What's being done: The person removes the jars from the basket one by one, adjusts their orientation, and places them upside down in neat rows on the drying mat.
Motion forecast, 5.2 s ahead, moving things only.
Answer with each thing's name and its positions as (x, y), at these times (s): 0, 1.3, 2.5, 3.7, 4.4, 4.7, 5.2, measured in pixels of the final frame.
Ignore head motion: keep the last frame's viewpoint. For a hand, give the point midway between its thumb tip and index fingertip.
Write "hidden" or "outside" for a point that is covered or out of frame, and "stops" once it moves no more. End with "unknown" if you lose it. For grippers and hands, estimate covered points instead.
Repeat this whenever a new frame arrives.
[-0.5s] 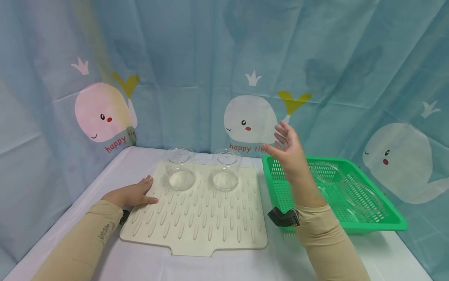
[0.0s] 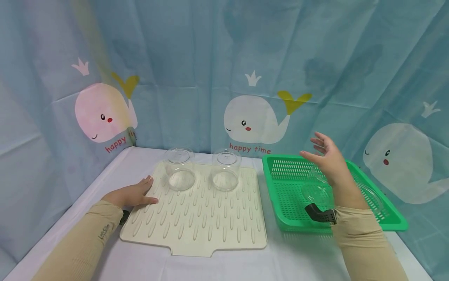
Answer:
clear plastic jar: (317, 187) (320, 186) (291, 181) (284, 177) (285, 174) (285, 173) (289, 172)
right hand: (307, 141) (324, 164) (297, 169) (287, 172) (285, 162) (285, 161) (288, 159)

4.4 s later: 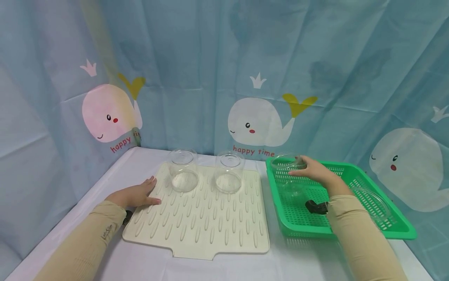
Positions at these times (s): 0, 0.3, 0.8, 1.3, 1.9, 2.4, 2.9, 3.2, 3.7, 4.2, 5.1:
clear plastic jar: (288, 177) (289, 176) (292, 175) (292, 165) (254, 170) (232, 188) (228, 195) (227, 190) (224, 176) (226, 170) (226, 176)
left hand: (152, 191) (152, 192) (149, 185) (156, 170) (191, 175) (217, 192) (222, 198) (217, 192) (200, 173) (193, 165) (205, 185)
right hand: (289, 165) (289, 164) (292, 162) (290, 155) (250, 169) (229, 191) (224, 198) (230, 188) (243, 169) (238, 172) (239, 168)

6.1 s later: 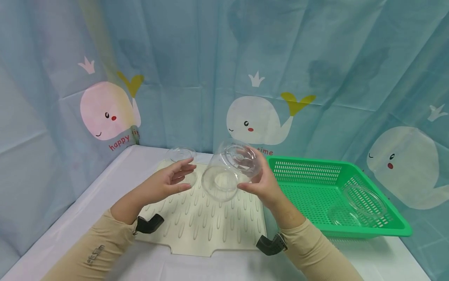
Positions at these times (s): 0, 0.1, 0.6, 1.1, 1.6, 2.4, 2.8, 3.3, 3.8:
clear plastic jar: (230, 172) (230, 172) (225, 171) (208, 176) (193, 184) (174, 199) (170, 201) stops
left hand: (187, 173) (183, 171) (162, 168) (152, 178) (147, 179) (149, 187) stops
right hand: (236, 165) (236, 165) (229, 166) (212, 171) (194, 178) (171, 190) (167, 192) (175, 183) (208, 159)

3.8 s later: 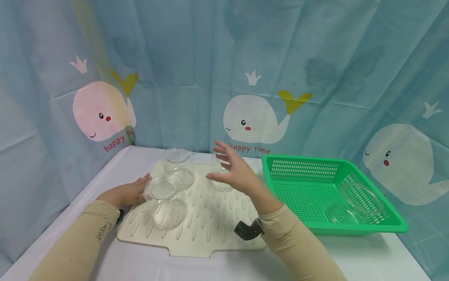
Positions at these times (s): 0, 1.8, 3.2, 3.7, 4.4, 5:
clear plastic jar: (355, 205) (354, 205) (302, 188) (294, 184) (285, 179) (284, 178)
right hand: (205, 159) (343, 184) (306, 178) (298, 173) (290, 169) (288, 175)

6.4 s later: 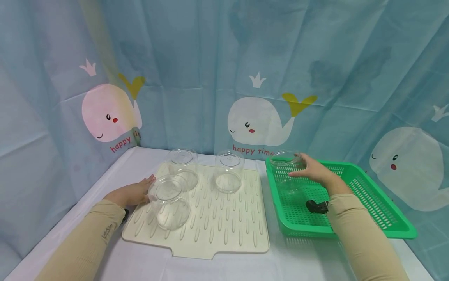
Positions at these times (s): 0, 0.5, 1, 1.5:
clear plastic jar: (288, 175) (290, 169) (292, 159) (275, 156)
left hand: (151, 190) (145, 178) (140, 155) (164, 150)
right hand: (288, 164) (292, 158) (294, 150) (275, 152)

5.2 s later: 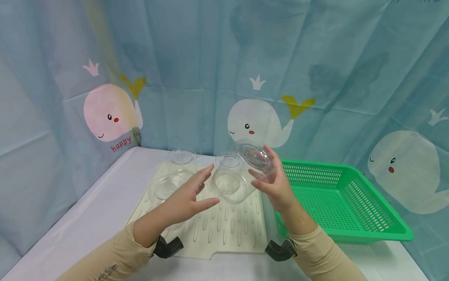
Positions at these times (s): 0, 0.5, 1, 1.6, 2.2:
clear plastic jar: (243, 172) (244, 171) (243, 178) (234, 189) (229, 198)
left hand: (211, 181) (175, 159) (145, 150) (148, 172) (149, 185)
right hand: (254, 162) (255, 163) (250, 170) (238, 180) (232, 189)

